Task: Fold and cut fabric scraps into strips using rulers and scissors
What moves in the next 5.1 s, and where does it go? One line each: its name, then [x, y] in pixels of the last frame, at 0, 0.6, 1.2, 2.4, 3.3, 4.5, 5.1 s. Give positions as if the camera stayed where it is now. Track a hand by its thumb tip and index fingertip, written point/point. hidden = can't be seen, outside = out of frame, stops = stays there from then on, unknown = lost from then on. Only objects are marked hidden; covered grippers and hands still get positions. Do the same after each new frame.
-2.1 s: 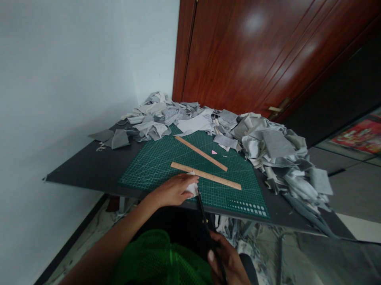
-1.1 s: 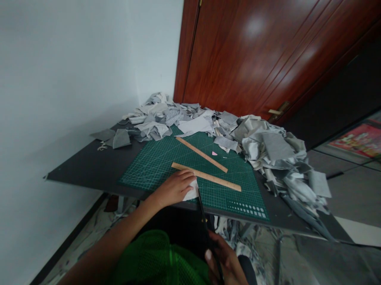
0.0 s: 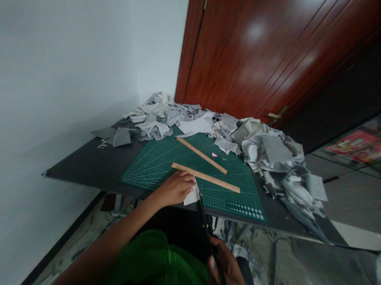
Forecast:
black scissors: [206, 225] [205, 217] [205, 217] [207, 220] [205, 212] stops
right hand: [211, 254]/[204, 242] [211, 242]/[206, 231] [208, 243]/[205, 230] [211, 249]/[206, 236] [209, 236]/[206, 228] stops

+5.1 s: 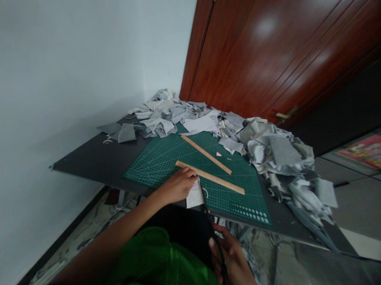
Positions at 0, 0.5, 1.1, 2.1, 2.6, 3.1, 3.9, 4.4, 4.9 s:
left hand: [193, 184]/[199, 184] [194, 184]/[199, 183] [196, 185]/[198, 184] [196, 187]/[197, 188] [196, 188]/[198, 187] [196, 189]/[197, 187] [196, 187]/[197, 188] [196, 188]/[196, 189] [196, 189]/[195, 190]
right hand: [212, 237]/[209, 225] [214, 238]/[210, 228] [211, 232]/[211, 220] [209, 236]/[208, 222] [211, 230]/[210, 221] [207, 226]/[207, 220] [210, 228]/[210, 218] stops

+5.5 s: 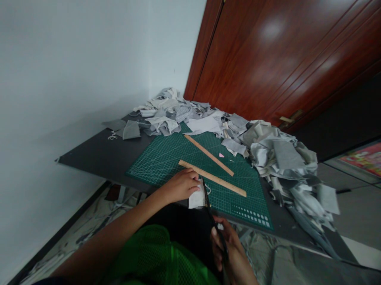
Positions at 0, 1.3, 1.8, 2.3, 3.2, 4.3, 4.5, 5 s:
black scissors: [209, 207] [210, 209] [268, 226] [264, 208] [258, 180] stops
small white fabric piece: [197, 196] [197, 196] [199, 196] [199, 195] [201, 188] [203, 183] [199, 180] [200, 178]
yellowish wooden ruler: [211, 177] [211, 177] [211, 177] [211, 177] [211, 177] [211, 175] [211, 176] [212, 167]
left hand: [198, 189]/[197, 190] [199, 189]/[199, 190] [199, 193]/[206, 190] [197, 195]/[206, 192] [196, 187]/[206, 183] [197, 190]/[207, 187] [197, 184]/[201, 180] [198, 183]/[201, 175]
right hand: [212, 228]/[210, 221] [220, 230]/[214, 224] [267, 242]/[265, 248] unknown

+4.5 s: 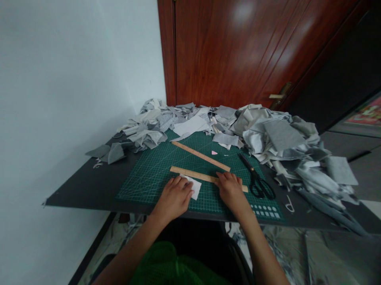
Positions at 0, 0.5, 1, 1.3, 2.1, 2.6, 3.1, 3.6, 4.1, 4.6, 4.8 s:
small white fabric piece: [192, 187] [193, 184] [191, 183] [192, 179] [195, 183] [195, 184] [193, 181] [194, 182] [192, 181] [195, 185] [195, 185]
yellowish wooden ruler: [208, 178] [205, 169] [189, 188] [186, 189] [185, 192] [185, 192] [186, 192] [185, 193] [186, 193] [190, 196] [191, 195]
reddish wooden ruler: [201, 155] [201, 155] [201, 155] [201, 155] [201, 156] [203, 166] [204, 167] [199, 167] [193, 178] [200, 182] [201, 182]
left hand: [191, 192]/[195, 187] [191, 191]/[193, 182] [176, 178]/[179, 168] [184, 185]/[189, 176] [188, 196]/[196, 185] [185, 190]/[192, 181] [189, 193]/[190, 181] [189, 193]/[193, 184] [189, 191]/[192, 183] [179, 182]/[182, 177] [185, 189]/[191, 186]
right hand: [218, 182]/[216, 175] [218, 182]/[216, 174] [189, 194]/[185, 183] [196, 190]/[188, 183] [216, 174]/[214, 165] [217, 184]/[219, 183] [221, 188]/[218, 183] [211, 187]/[210, 187] [200, 189]/[197, 181] [199, 196]/[195, 184] [203, 197]/[197, 186]

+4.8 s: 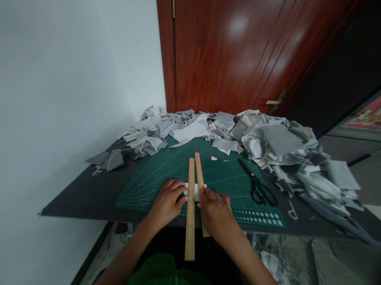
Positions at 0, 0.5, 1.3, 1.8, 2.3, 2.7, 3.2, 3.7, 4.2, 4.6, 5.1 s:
left hand: [185, 196]/[191, 193] [187, 200]/[191, 184] [190, 214]/[197, 191] [187, 213]/[194, 190] [187, 211]/[193, 187] [186, 199]/[186, 183] [182, 191]/[189, 189] [180, 189]/[187, 181] [179, 191]/[189, 186] [180, 191]/[189, 185] [181, 193]/[190, 185]
right hand: [203, 204]/[197, 192] [204, 207]/[198, 188] [205, 208]/[199, 191] [205, 209]/[200, 191] [205, 209]/[201, 190] [194, 209]/[188, 194] [195, 206]/[190, 191] [191, 202]/[188, 185] [191, 202]/[186, 190] stops

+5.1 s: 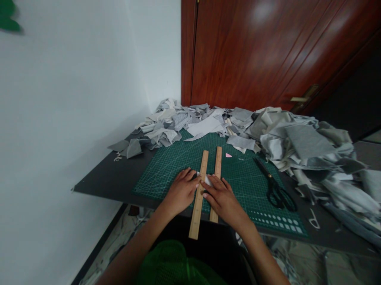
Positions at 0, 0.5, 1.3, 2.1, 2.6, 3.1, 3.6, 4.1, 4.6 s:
small white fabric piece: [207, 180] [207, 180] [207, 179] hidden hidden hidden [213, 180] [210, 181] [215, 182]
left hand: [195, 184]/[204, 178] [195, 185]/[203, 180] [196, 185]/[202, 180] [214, 181]/[215, 165] [221, 201]/[219, 170] [218, 191]/[219, 174] [214, 186]/[218, 170] [204, 183]/[208, 182] [202, 181]/[209, 185]
right hand: [205, 194]/[200, 182] [206, 195]/[200, 182] [206, 195]/[201, 180] [207, 194]/[202, 181] [213, 197]/[208, 176] [216, 203]/[216, 200] [228, 236]/[218, 194] [229, 216]/[217, 193] [216, 219]/[205, 198]

